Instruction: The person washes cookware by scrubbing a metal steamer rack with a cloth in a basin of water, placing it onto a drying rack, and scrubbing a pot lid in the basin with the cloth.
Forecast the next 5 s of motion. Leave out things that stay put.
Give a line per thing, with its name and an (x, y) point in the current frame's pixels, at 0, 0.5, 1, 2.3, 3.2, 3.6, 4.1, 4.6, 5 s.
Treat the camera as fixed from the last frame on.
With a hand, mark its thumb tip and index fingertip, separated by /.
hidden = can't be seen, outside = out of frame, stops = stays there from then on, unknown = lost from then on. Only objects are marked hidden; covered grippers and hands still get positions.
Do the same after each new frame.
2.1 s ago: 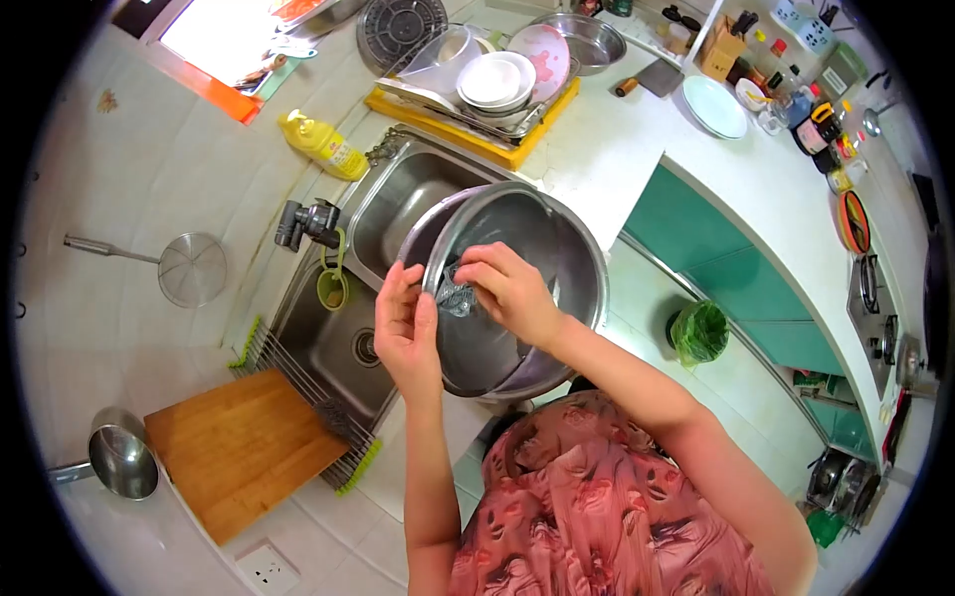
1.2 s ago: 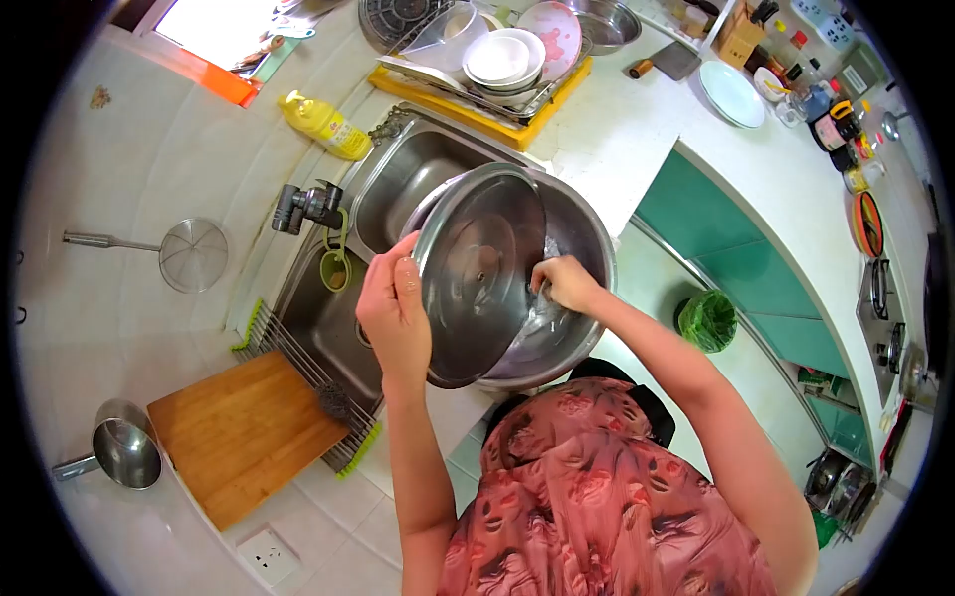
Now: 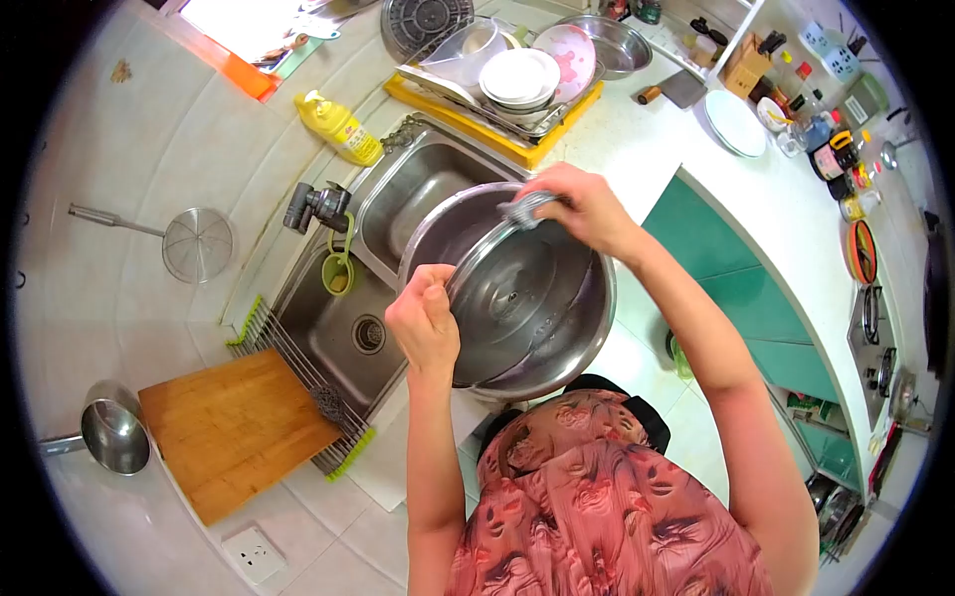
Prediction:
round metal pot lid: (515, 295) (494, 284) (499, 284) (462, 296) (481, 290) (458, 295) (464, 293) (459, 289) (468, 284)
gray dishcloth: (524, 210) (438, 246) (518, 197) (547, 284) (439, 281) (544, 255) (461, 224) (483, 328) (541, 288)
left hand: (434, 276)/(448, 274) (393, 260)/(417, 272) (386, 294)/(415, 301) (372, 302)/(388, 295) (421, 309)/(405, 297) (391, 317)/(382, 307) (402, 310)/(382, 293) (380, 317)/(376, 303) (402, 311)/(388, 295)
right hand: (537, 214)/(526, 196) (462, 237)/(444, 230) (529, 203)/(517, 185) (546, 288)/(543, 272) (450, 282)/(449, 262) (546, 272)/(539, 256) (459, 231)/(468, 215) (507, 346)/(489, 347) (547, 297)/(541, 289)

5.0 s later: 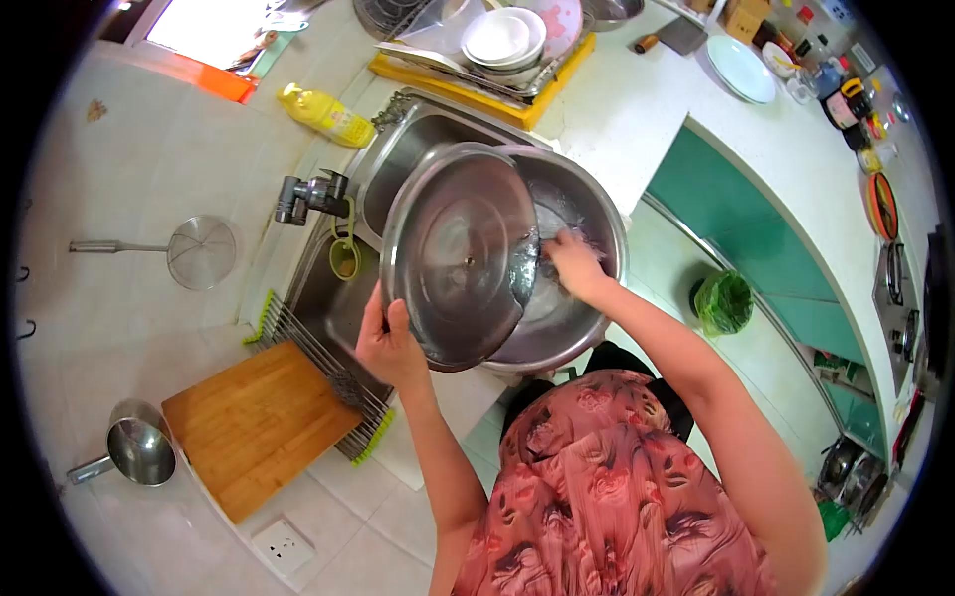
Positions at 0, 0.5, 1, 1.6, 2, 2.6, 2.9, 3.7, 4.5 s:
round metal pot lid: (461, 258) (467, 272) (478, 273) (486, 263) (475, 279) (480, 268) (487, 252) (458, 258) (445, 284)
gray dishcloth: (549, 253) (447, 194) (499, 180) (549, 163) (421, 263) (449, 236) (547, 152) (532, 165) (429, 255)
left hand: (393, 294)/(379, 278) (434, 288)/(399, 269) (458, 282)/(418, 276) (444, 280)/(413, 282) (412, 272)/(402, 282) (396, 314)/(409, 304) (395, 314)/(410, 308) (377, 269)/(392, 287) (353, 268)/(382, 271)
right hand: (556, 262)/(549, 254) (465, 191)/(437, 176) (513, 180)/(479, 170) (549, 170)/(534, 150) (455, 238)/(417, 238) (475, 219)/(444, 220) (540, 162)/(529, 146) (545, 172)/(535, 149) (446, 264)/(416, 242)

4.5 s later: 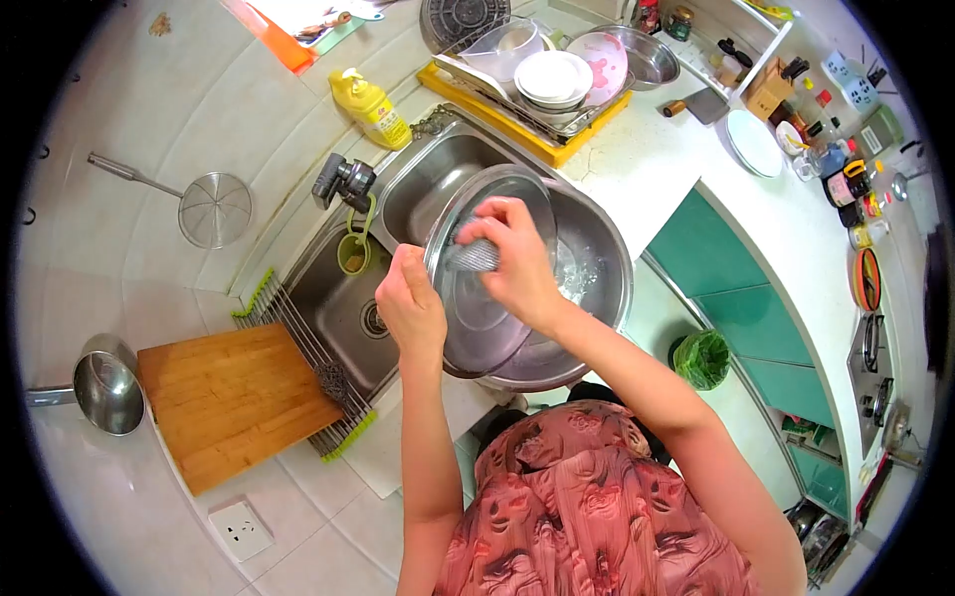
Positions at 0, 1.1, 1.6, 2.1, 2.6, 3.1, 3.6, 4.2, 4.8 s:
round metal pot lid: (486, 283) (502, 248) (496, 263) (494, 265) (476, 266) (510, 251) (507, 250) (484, 262) (482, 272)
gray dishcloth: (475, 255) (508, 177) (496, 188) (552, 190) (547, 289) (527, 176) (506, 170) (534, 230) (459, 306)
left hand: (407, 249)/(425, 261) (446, 294)/(435, 296) (469, 253)/(440, 260) (430, 263)/(425, 272) (399, 264)/(405, 275) (456, 276)/(425, 262) (480, 290)/(428, 265) (429, 280)/(414, 268) (408, 285)/(399, 272)
right hand: (487, 267)/(467, 240) (515, 176)/(496, 162) (500, 193)/(482, 178) (561, 197)/(560, 171) (552, 297)/(545, 274) (527, 175)/(530, 164) (511, 169)/(506, 158) (543, 228)/(541, 221) (467, 317)/(454, 300)

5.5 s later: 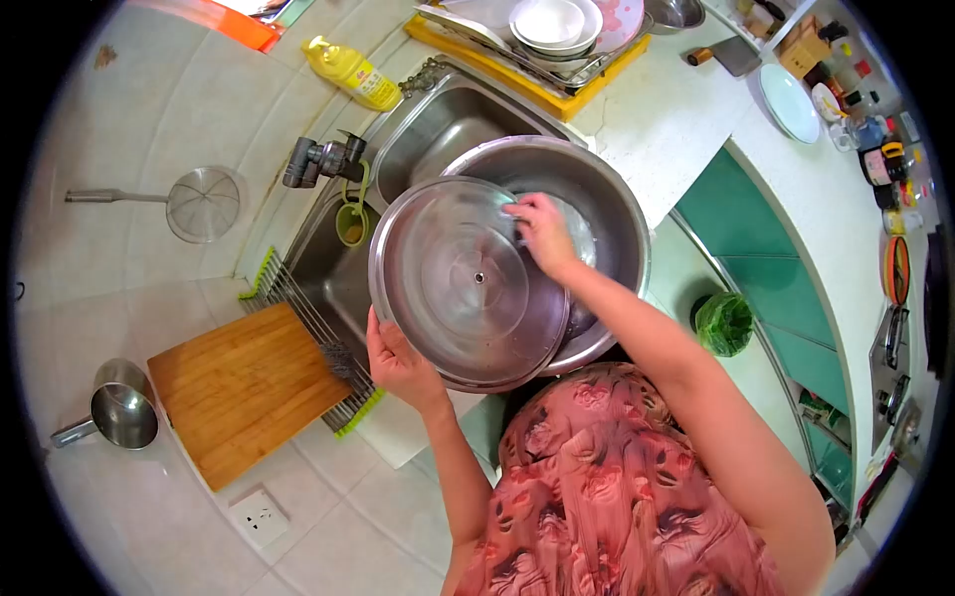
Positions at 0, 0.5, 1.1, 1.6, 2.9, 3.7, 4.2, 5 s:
round metal pot lid: (472, 280) (470, 275) (482, 267) (488, 267) (472, 273) (485, 248) (477, 248) (508, 261)
gray dishcloth: (518, 218) (521, 227) (436, 234) (547, 187) (548, 210) (532, 293) (561, 255) (520, 173)
left hand: (382, 321)/(380, 304) (376, 311)/(370, 287) (408, 299)/(385, 285) (412, 301)/(387, 287) (371, 283)/(377, 263) (395, 267)/(389, 254) (398, 272)/(385, 250) (458, 264)/(423, 251)
right hand: (523, 223)/(510, 208) (529, 243)/(521, 214) (447, 249)/(437, 220) (554, 200)/(551, 183) (560, 220)/(554, 198) (541, 310)/(536, 309) (573, 268)/(559, 249) (540, 176)/(520, 160)

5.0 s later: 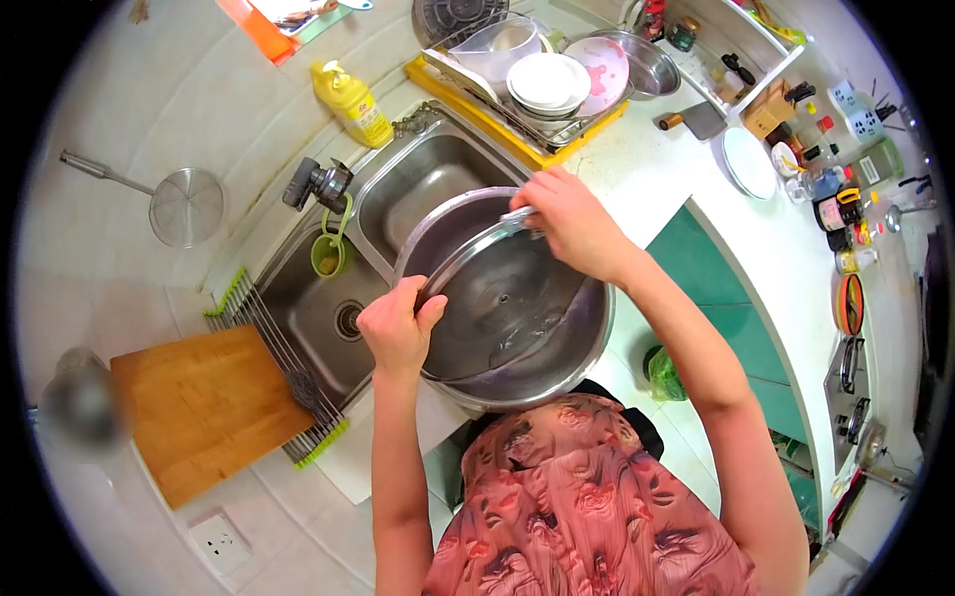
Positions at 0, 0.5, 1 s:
gray dishcloth: (518, 221) (492, 221) (546, 196)
left hand: (458, 296)/(423, 282) (407, 301)/(404, 305) (411, 289)/(405, 299)
right hand: (534, 224)/(520, 209) (505, 221)/(494, 210) (545, 195)/(539, 185)

